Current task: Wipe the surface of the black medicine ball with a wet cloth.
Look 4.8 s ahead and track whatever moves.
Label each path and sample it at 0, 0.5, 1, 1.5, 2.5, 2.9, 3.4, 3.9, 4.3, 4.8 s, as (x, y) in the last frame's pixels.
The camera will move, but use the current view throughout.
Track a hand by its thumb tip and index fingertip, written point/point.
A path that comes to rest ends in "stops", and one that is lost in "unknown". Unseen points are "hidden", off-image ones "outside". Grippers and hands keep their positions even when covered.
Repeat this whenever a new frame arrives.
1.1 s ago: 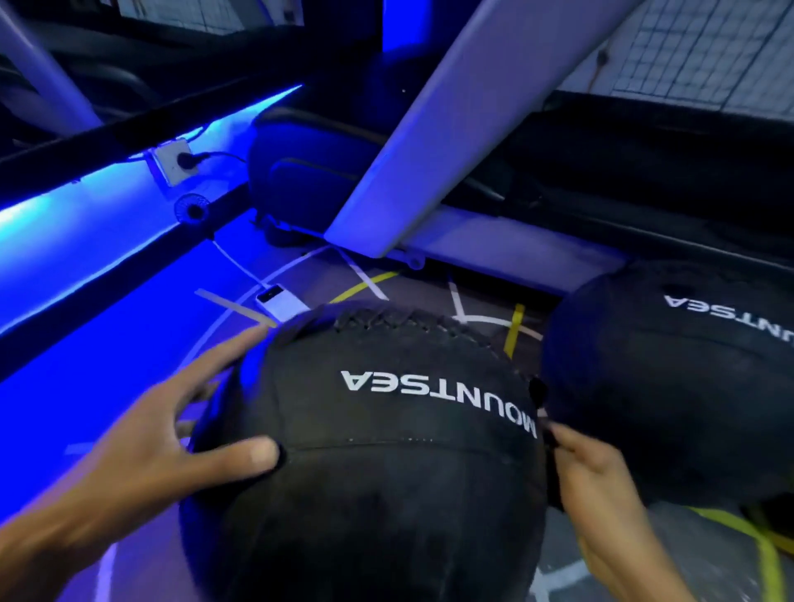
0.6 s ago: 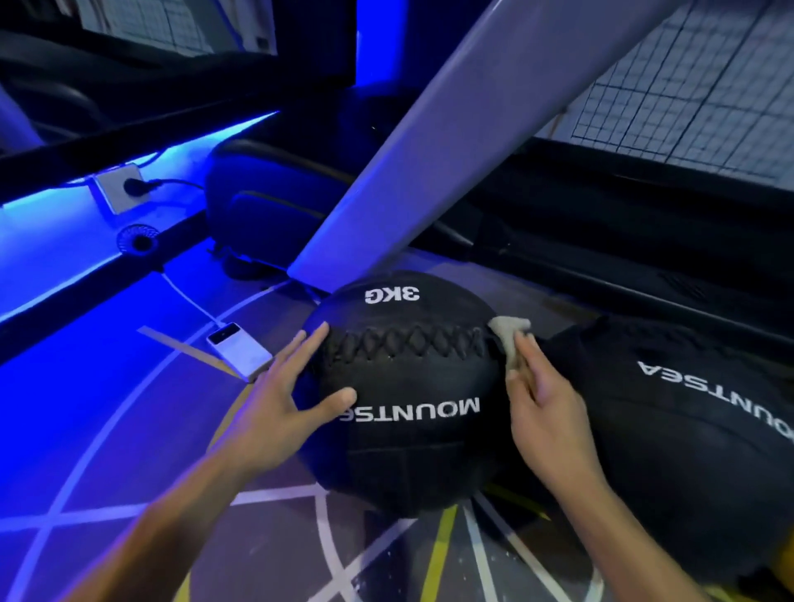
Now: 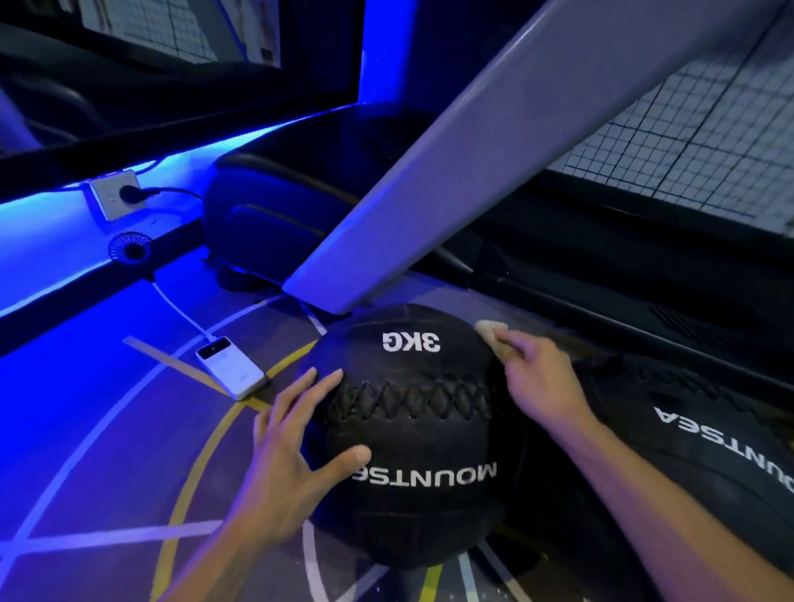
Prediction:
black 3KG medicine ball: (409, 434) (423, 434) (426, 422) (430, 409) (393, 410) (387, 417) (375, 402) stops
small grey cloth: (495, 338) (402, 299) (354, 319) (343, 381) (533, 468) (539, 531) outside hidden hidden hidden
left hand: (368, 459)/(339, 371) (362, 448)/(316, 365) (297, 410)/(304, 375) (270, 377)/(309, 360) (321, 408)/(283, 372) (293, 442)/(274, 417) (416, 569)/(415, 541) unknown
right hand: (515, 352)/(492, 329) (422, 313)/(392, 306) (384, 362)/(347, 347) (364, 441)/(331, 405) (538, 482)/(508, 433) (554, 513)/(530, 465) outside/(587, 539) unknown

